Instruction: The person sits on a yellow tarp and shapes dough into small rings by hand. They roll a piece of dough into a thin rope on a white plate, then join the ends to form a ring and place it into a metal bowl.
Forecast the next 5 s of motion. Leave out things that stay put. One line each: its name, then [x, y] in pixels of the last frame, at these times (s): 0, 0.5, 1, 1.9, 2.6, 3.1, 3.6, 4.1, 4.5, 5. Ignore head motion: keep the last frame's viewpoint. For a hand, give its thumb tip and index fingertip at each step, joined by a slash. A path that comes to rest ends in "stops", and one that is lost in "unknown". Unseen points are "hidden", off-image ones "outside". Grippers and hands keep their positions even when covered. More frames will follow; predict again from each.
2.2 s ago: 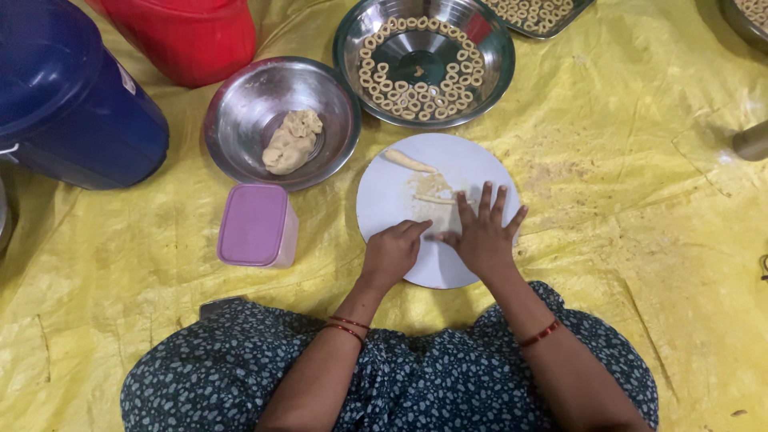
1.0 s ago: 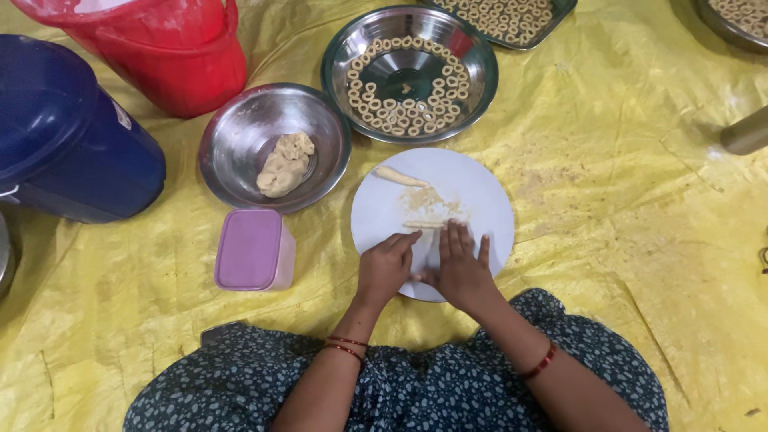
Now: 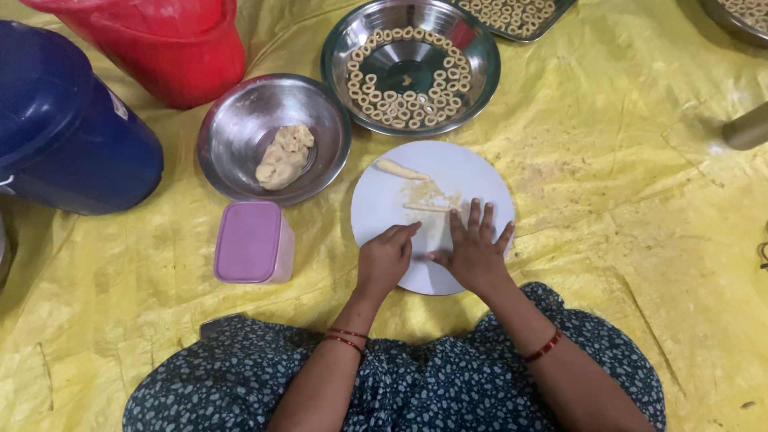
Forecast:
thin dough rope: [430, 209] [428, 213] [431, 221] [430, 224] [435, 222] [442, 229] [443, 233] [441, 230] [440, 214] [434, 224]
left hand: [406, 240]/[418, 226] [406, 241]/[417, 227] [405, 239]/[417, 226] [401, 236]/[410, 222] [398, 233]/[404, 217] [392, 226]/[398, 211] [386, 224]/[390, 208] stops
right hand: [429, 256]/[455, 210] [429, 251]/[458, 208] [430, 256]/[452, 216] [417, 268]/[442, 222] [409, 258]/[433, 213] [402, 279]/[423, 229] [400, 295]/[419, 240] [397, 285]/[416, 230] [392, 251]/[409, 203] [392, 259]/[408, 211]

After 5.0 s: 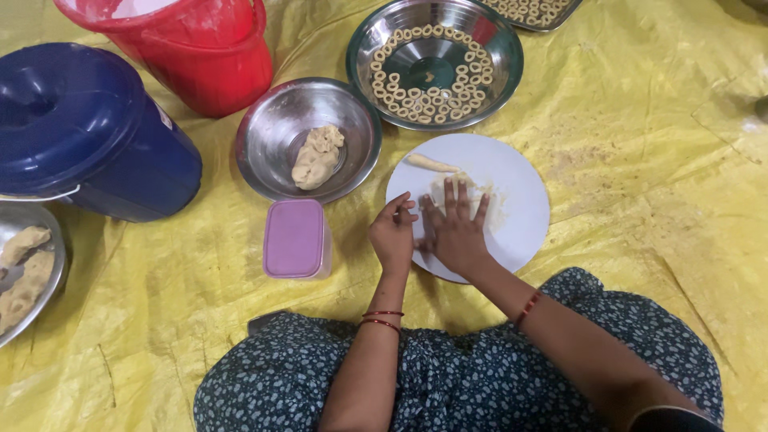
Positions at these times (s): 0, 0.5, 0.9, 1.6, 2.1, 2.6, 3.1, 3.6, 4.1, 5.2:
right hand: [415, 244]/[427, 196] [420, 249]/[438, 201] [432, 272]/[447, 220] [441, 228]/[464, 186] [440, 242]/[460, 197] [457, 249]/[471, 205] [463, 253]/[481, 209] [468, 243]/[488, 201] [473, 238]/[493, 195] [443, 235]/[464, 188]

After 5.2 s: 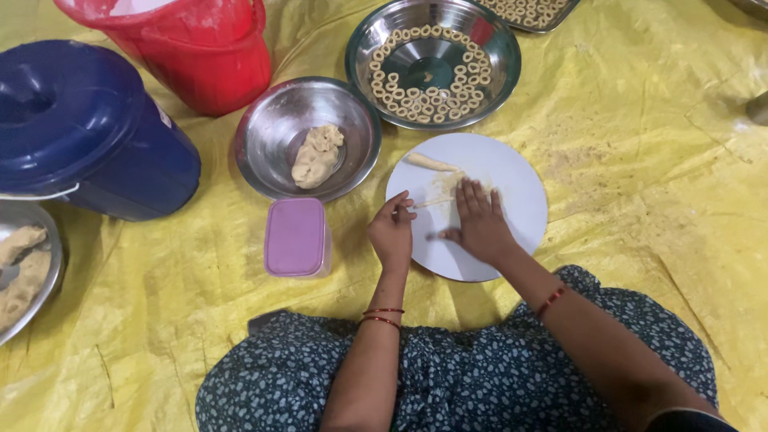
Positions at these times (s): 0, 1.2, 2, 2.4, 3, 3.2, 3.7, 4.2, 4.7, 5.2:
right hand: [440, 233]/[461, 186] [417, 251]/[431, 202] [422, 262]/[441, 210] [417, 246]/[436, 198] [436, 228]/[459, 181] [454, 255]/[473, 206] [454, 236]/[477, 190] [443, 228]/[468, 182] [448, 225]/[475, 181] [454, 234]/[477, 187]

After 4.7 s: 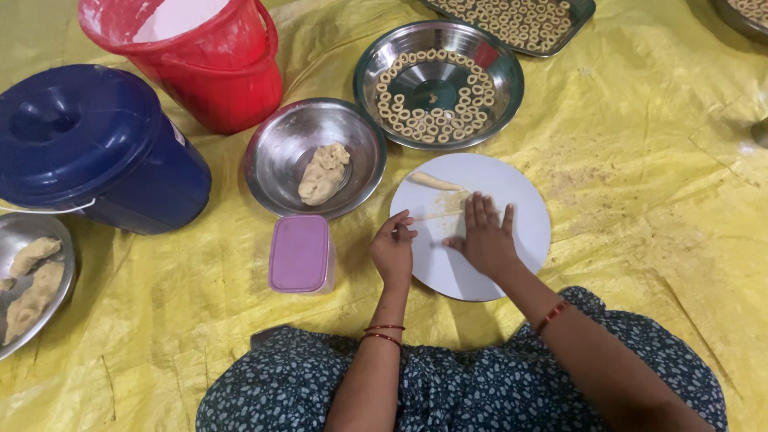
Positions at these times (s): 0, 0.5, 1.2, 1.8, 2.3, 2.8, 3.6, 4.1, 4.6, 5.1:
thin dough rope: [450, 214] [450, 218] [462, 214] [465, 218] [457, 223] [454, 224] [450, 219] [440, 216] [457, 201] [457, 201]
small dough ring: hidden hidden hidden hidden hidden hidden [460, 247] [458, 249] [466, 237] [466, 230]
left hand: [403, 225]/[407, 212] [404, 225]/[409, 213] [466, 254]/[471, 245] [444, 219]/[441, 214] [452, 229]/[448, 214] [448, 226]/[449, 221] [456, 241]/[445, 230] [456, 243]/[432, 230] [462, 237]/[451, 229] [462, 231]/[453, 223]
right hand: [446, 240]/[472, 198] [451, 249]/[475, 203] [495, 221]/[496, 212] [477, 225]/[475, 219] [475, 229]/[471, 216] [464, 236]/[466, 231] [466, 232]/[460, 222] [469, 233]/[461, 232] [481, 222]/[471, 214] [482, 221]/[476, 211]

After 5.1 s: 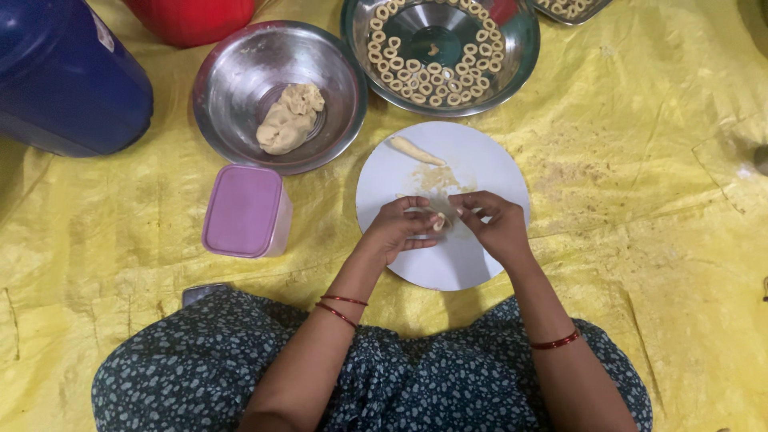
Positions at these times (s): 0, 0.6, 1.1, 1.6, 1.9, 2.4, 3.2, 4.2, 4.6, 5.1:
small dough ring: [439, 222] [454, 175] [477, 57] [456, 65] [454, 45] stops
left hand: [436, 218]/[429, 205] [446, 196]/[444, 175] [438, 196]/[450, 183] [435, 195]/[444, 184] [430, 186]/[441, 177] [434, 217]/[428, 236] [436, 198]/[453, 208] [426, 194]/[426, 189] [437, 191]/[436, 186] [440, 203]/[440, 194]
right hand: [460, 211]/[456, 198] [461, 191]/[461, 180] [479, 67]/[480, 62] [476, 68]/[467, 59] [497, 91]/[496, 86] [488, 218]/[465, 206] [455, 201]/[453, 191] [451, 199]/[451, 188] [451, 203]/[450, 196] [453, 205]/[459, 184]

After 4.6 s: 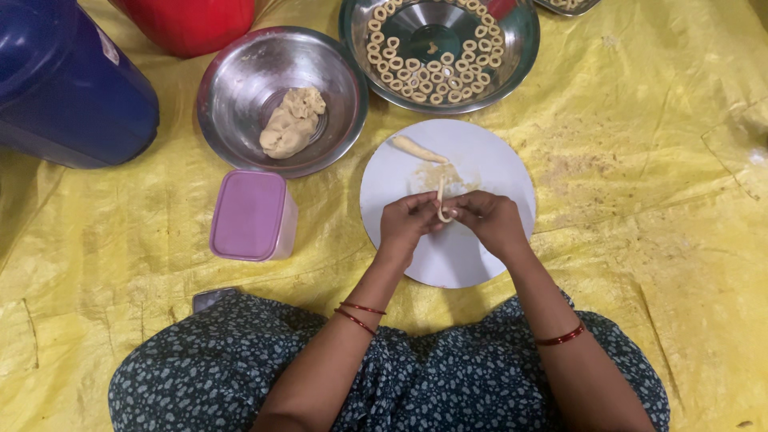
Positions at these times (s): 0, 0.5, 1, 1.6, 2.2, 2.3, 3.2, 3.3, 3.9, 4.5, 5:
thin dough rope: [440, 204] [444, 202] [454, 206] [465, 211] [471, 219] stops
small dough ring: hidden [448, 223] [458, 243] [458, 242] [453, 231] [453, 231] [472, 154] [471, 122] [431, 68] [435, 70] [436, 72]
left hand: [437, 202]/[437, 196] [441, 214]/[440, 205] [452, 239]/[454, 213] [453, 236]/[452, 213] [451, 231]/[452, 211] [451, 229]/[451, 211] [434, 209]/[439, 194] [434, 212]/[439, 199] [439, 211]/[445, 202] stops
right hand: [452, 213]/[451, 206] [453, 215]/[458, 195] [458, 229]/[447, 221] [470, 215]/[460, 201] [471, 205]/[466, 195] [470, 206]/[465, 195] [491, 157]/[482, 156] [489, 126]/[482, 118] [430, 66]/[433, 65] [440, 78]/[432, 68] [438, 75]/[428, 60]

